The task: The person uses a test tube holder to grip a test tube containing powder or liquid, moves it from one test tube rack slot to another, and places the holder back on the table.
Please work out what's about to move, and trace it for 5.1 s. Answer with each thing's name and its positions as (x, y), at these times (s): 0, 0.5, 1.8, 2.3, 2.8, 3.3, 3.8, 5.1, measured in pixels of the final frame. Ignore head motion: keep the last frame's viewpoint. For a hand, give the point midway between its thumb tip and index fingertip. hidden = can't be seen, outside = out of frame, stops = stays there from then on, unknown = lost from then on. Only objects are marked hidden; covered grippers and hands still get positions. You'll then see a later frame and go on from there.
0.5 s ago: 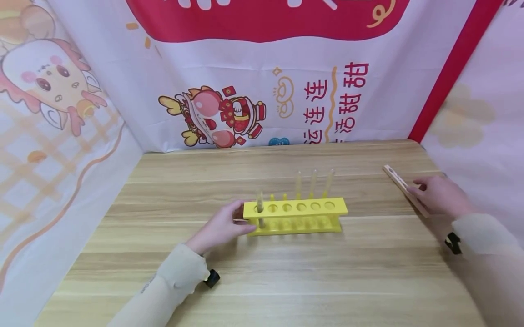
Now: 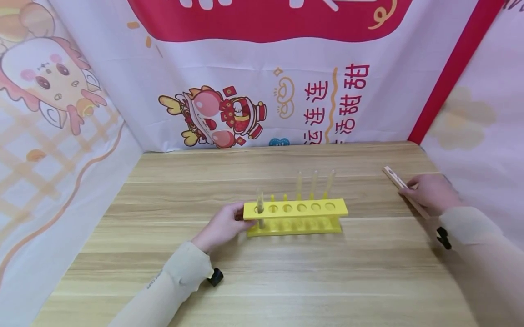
wooden test tube clamp: (405, 190) (403, 184) (337, 162) (294, 181) (283, 186) (280, 188) (280, 193) (278, 205)
right hand: (397, 191) (402, 190) (339, 175) (298, 192) (288, 196) (287, 198) (287, 204) (280, 211)

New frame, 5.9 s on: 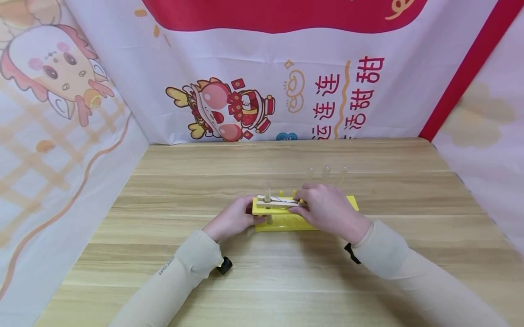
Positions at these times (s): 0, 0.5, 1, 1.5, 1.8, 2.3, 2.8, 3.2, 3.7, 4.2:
wooden test tube clamp: (288, 203) (289, 201) (289, 198) (289, 194) (290, 192) (290, 183) (295, 170) (300, 163) (306, 162) (308, 165)
test tube with brownish contents: (269, 204) (269, 203) (268, 201) (267, 197) (268, 194) (268, 184) (272, 173) (277, 165) (283, 163) (286, 165)
right hand: (288, 209) (289, 205) (288, 201) (288, 199) (289, 196) (290, 188) (296, 175) (303, 170) (311, 168) (313, 171)

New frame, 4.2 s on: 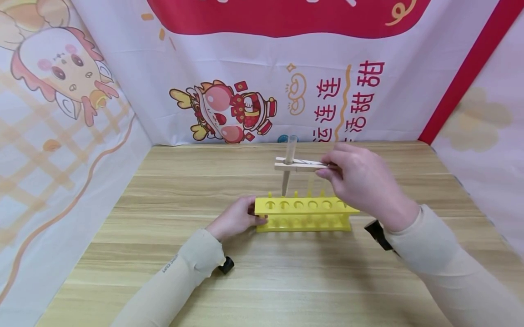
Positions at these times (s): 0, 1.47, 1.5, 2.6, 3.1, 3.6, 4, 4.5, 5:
wooden test tube clamp: (310, 165) (305, 185) (305, 186) (302, 197) (302, 199) (302, 199) (302, 199) (303, 194) (307, 183)
test tube with brownish contents: (288, 166) (285, 186) (285, 187) (284, 199) (284, 202) stops
right hand: (315, 171) (308, 188) (308, 189) (305, 201) (304, 203) (305, 203) (306, 203) (307, 198) (312, 189)

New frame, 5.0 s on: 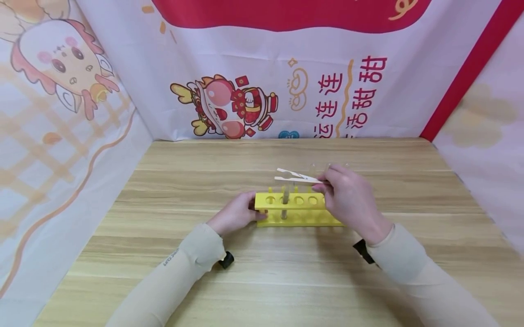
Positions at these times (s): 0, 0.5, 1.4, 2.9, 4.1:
wooden test tube clamp: (308, 179) (319, 162) (371, 131) (426, 166) (422, 178)
right hand: (312, 185) (323, 168) (369, 135) (423, 174) (426, 188)

